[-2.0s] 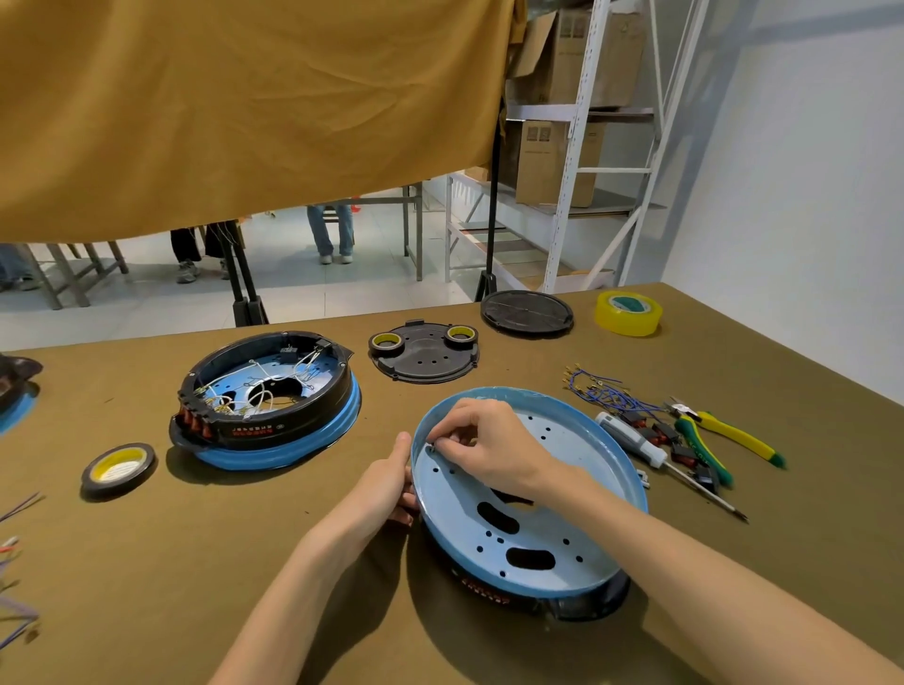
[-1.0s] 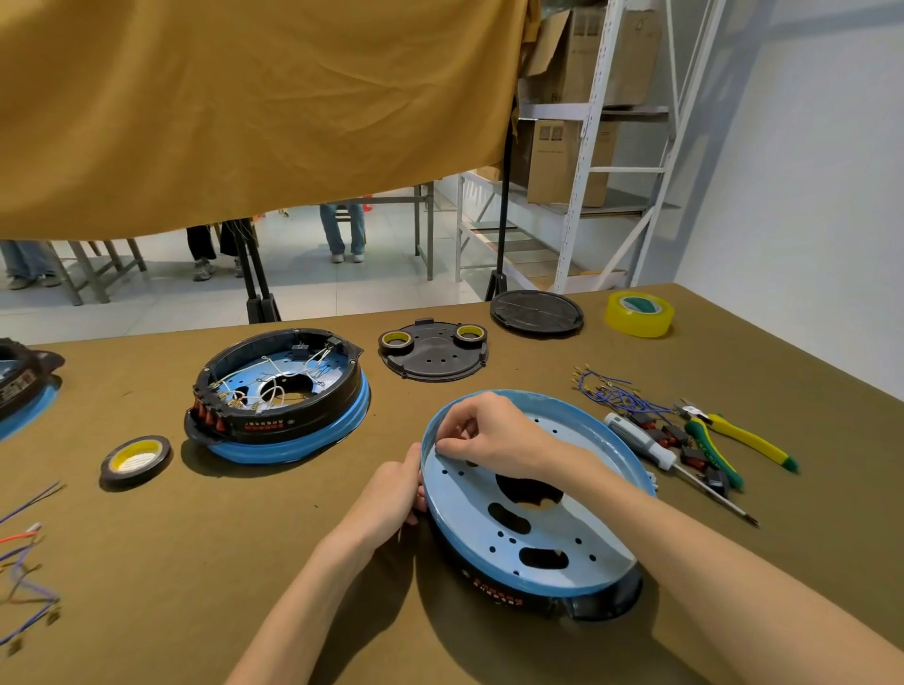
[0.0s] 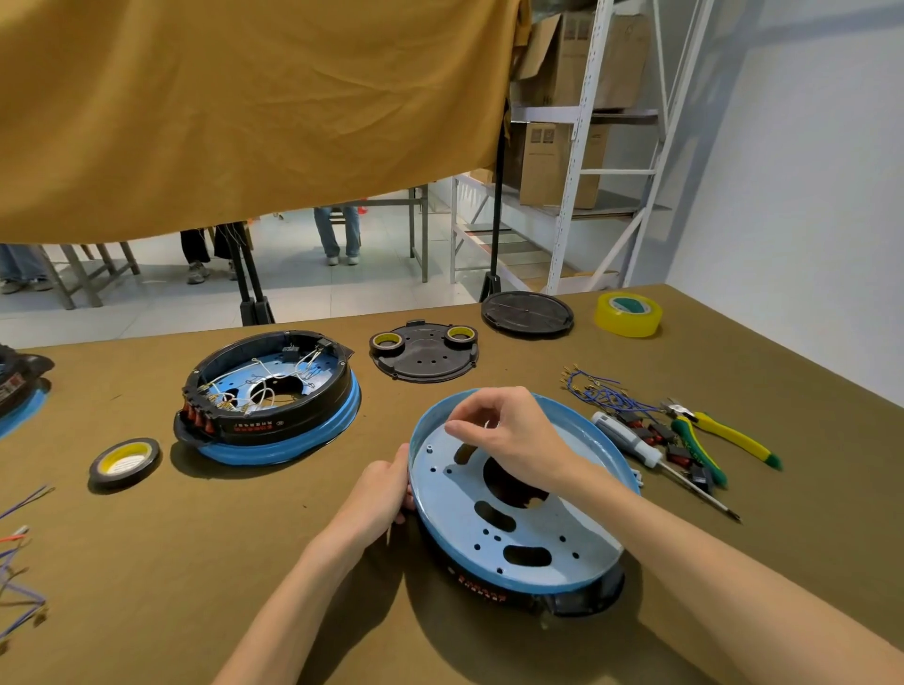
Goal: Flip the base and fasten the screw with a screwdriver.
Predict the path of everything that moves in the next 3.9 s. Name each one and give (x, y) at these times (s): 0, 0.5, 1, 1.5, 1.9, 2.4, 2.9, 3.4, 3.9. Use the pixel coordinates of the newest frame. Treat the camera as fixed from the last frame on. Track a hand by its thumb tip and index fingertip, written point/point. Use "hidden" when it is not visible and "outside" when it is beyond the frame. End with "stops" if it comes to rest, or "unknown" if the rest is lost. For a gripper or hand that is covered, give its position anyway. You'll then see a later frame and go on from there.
left hand: (405, 434)/(420, 484) (405, 436)/(424, 486) (407, 437)/(421, 488) (394, 430)/(419, 485) (400, 432)/(421, 488) (412, 437)/(431, 478) (429, 434)/(448, 473) (431, 435)/(447, 480) (435, 434)/(443, 486)
right hand: (448, 421)/(449, 426) (455, 473)/(449, 469) (465, 435)/(461, 443) (426, 440)/(419, 441) (426, 443)/(425, 447) (429, 436)/(430, 439) (436, 438)/(433, 439) stops

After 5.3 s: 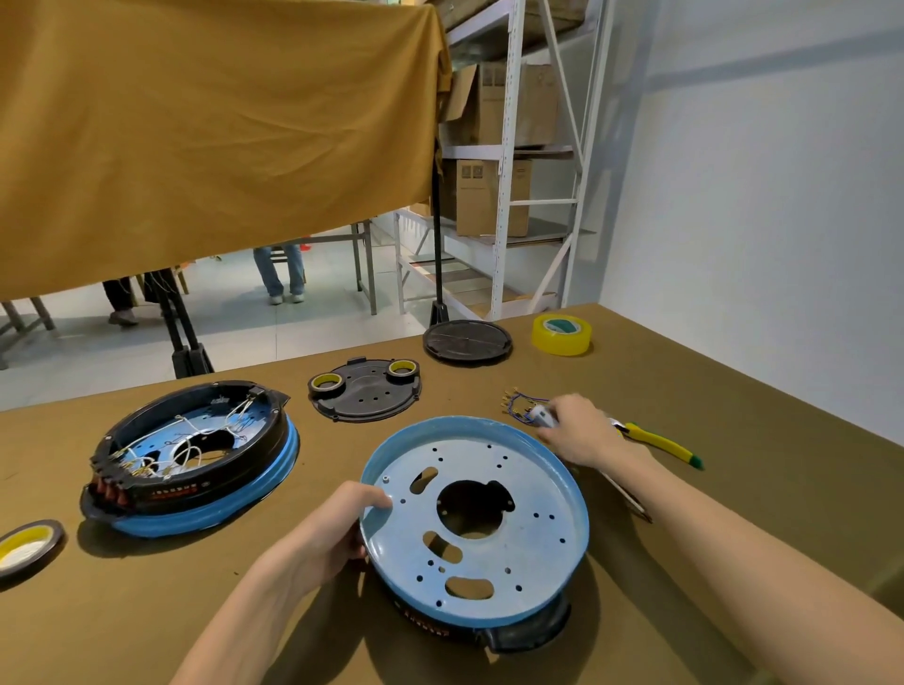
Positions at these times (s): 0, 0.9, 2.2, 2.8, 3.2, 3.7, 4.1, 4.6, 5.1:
round blue and black appliance base: (475, 528) (475, 534) (481, 539) (511, 543) (525, 558) (526, 563) (528, 558) (531, 565) (530, 566)
gray and white screwdriver: (582, 449) (411, 378) (402, 396) (417, 415) (432, 452) (435, 471) (440, 466) (428, 461) (443, 484)
left hand: (388, 511)/(390, 513) (378, 449)/(411, 484) (382, 462)/(398, 520) (406, 483)/(405, 544) (415, 513)/(418, 574) (416, 518)/(421, 577) (415, 515)/(416, 569) (419, 526)/(419, 581) (420, 526)/(421, 580)
right hand: (537, 428)/(551, 432) (421, 320)/(420, 324) (404, 340)/(407, 341) (390, 358)/(405, 351) (404, 398)/(418, 383) (421, 434)/(423, 390) (422, 427)/(418, 382) (392, 401)/(409, 372) (408, 405)/(423, 373)

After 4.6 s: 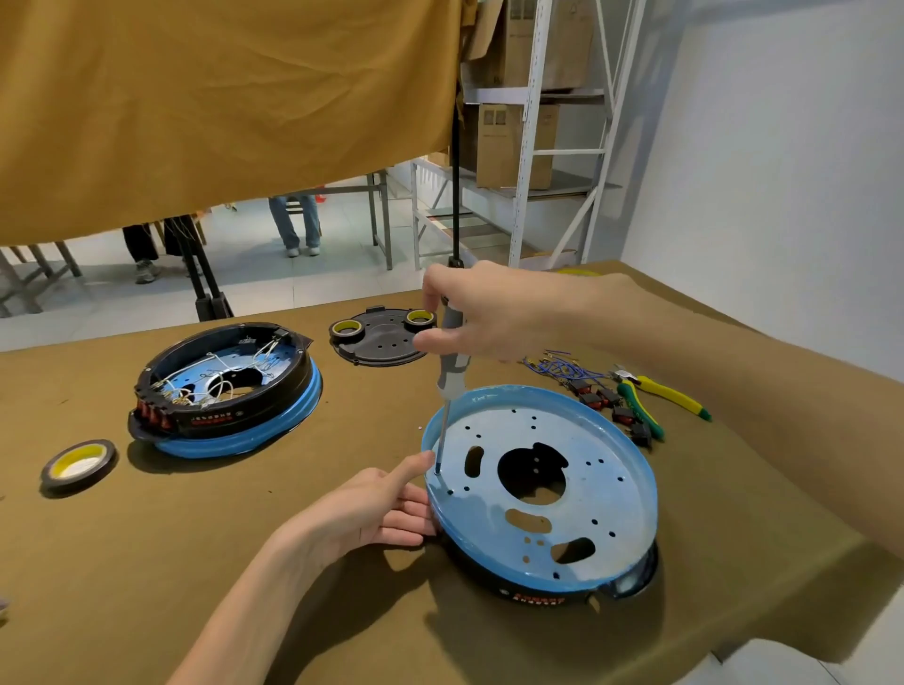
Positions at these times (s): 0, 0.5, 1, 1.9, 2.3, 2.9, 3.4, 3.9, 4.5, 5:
right hand: (415, 337)/(431, 311) (431, 340)/(445, 311) (438, 356)/(449, 351) (445, 354)/(445, 317) (439, 360)/(438, 314) (450, 365)/(441, 316) (445, 366)/(440, 312) (444, 369)/(432, 308) (437, 365)/(449, 340) (434, 372)/(454, 340)

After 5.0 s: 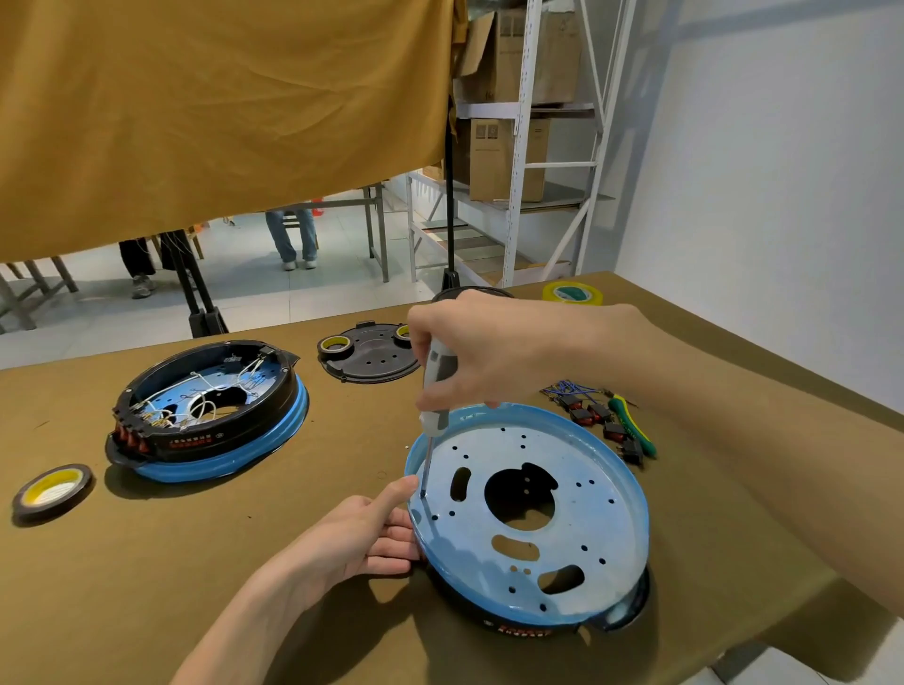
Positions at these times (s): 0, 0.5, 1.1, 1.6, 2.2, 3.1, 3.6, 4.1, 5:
round blue and black appliance base: (527, 518) (527, 520) (530, 526) (530, 528) (531, 528) (529, 531) (525, 515) (440, 471) (461, 435)
gray and white screwdriver: (434, 419) (441, 418) (434, 419) (437, 424) (430, 428) (429, 429) (518, 345) (600, 439) (605, 457)
small silver screw: hidden hidden hidden hidden hidden hidden (423, 477) (353, 432) hidden
left hand: (420, 477)/(424, 527) (420, 479)/(422, 526) (418, 479)/(423, 528) (420, 479)/(424, 525) (420, 480)/(422, 525) (423, 487)/(424, 527) (427, 471)/(434, 507) (362, 444)/(371, 448) (377, 412)/(387, 395)
right hand: (411, 395)/(431, 362) (415, 381)/(443, 372) (402, 386)/(428, 370) (427, 404)/(444, 377) (420, 415)/(424, 378) (407, 415)/(431, 392) (525, 359)/(548, 343) (596, 441)/(609, 442) (398, 484)/(417, 394)

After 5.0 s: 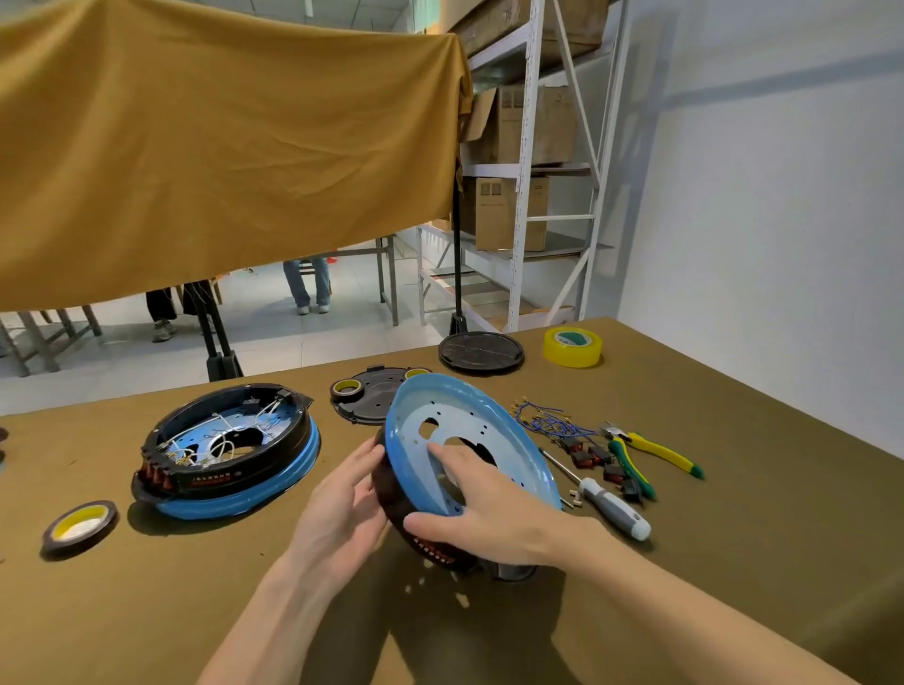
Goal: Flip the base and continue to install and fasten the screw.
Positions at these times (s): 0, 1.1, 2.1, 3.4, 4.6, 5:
round blue and black appliance base: (463, 473) (474, 477) (412, 508) (404, 500) (413, 501) (422, 512)
small silver fastener: (575, 496) (575, 496) (575, 496) (575, 496) (562, 489) (476, 451)
left hand: (386, 451)/(395, 436) (541, 517)/(541, 452) (464, 552)/(452, 519) (440, 548)/(420, 526) (472, 529)/(453, 534) (500, 523)/(490, 486)
right hand: (404, 518)/(422, 434) (554, 458)/(522, 460) (486, 484)/(486, 496) (547, 487)/(547, 475) (571, 491)/(570, 492) (513, 442)/(510, 452)

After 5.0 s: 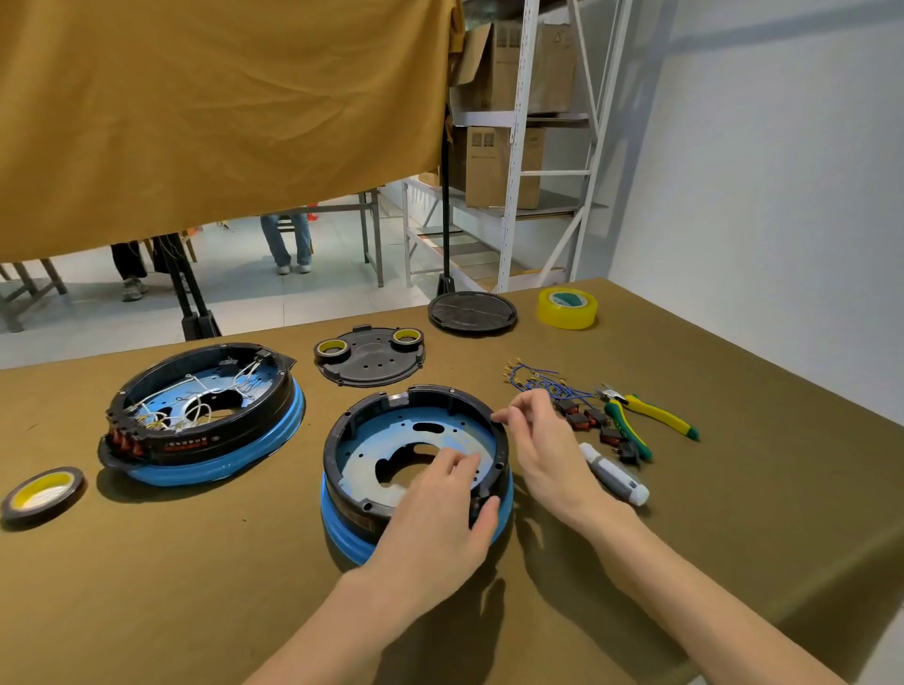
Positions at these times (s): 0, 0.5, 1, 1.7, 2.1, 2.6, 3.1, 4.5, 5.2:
round blue and black appliance base: (417, 477) (409, 487) (456, 547) (450, 549) (449, 545) (450, 540) (449, 542) (452, 533) (453, 504)
small silver fastener: (493, 417) (474, 400) (480, 419) (489, 447) (489, 446) (497, 444) (495, 438) hidden hidden
left hand: (499, 489)/(488, 451) (481, 490)/(444, 529) (485, 520)/(485, 482) (515, 535)/(493, 449) (515, 533)/(492, 443) (504, 521)/(476, 454) (482, 527)/(477, 466) (487, 482)/(491, 438) (499, 599)/(502, 523)
right hand: (513, 405)/(509, 416) (492, 396)/(488, 408) (501, 415)/(504, 431) (519, 403)/(513, 415) (519, 403)/(510, 412) (516, 411)/(509, 422) (495, 418)/(493, 422) (504, 449)/(501, 460) (501, 428)/(504, 437)

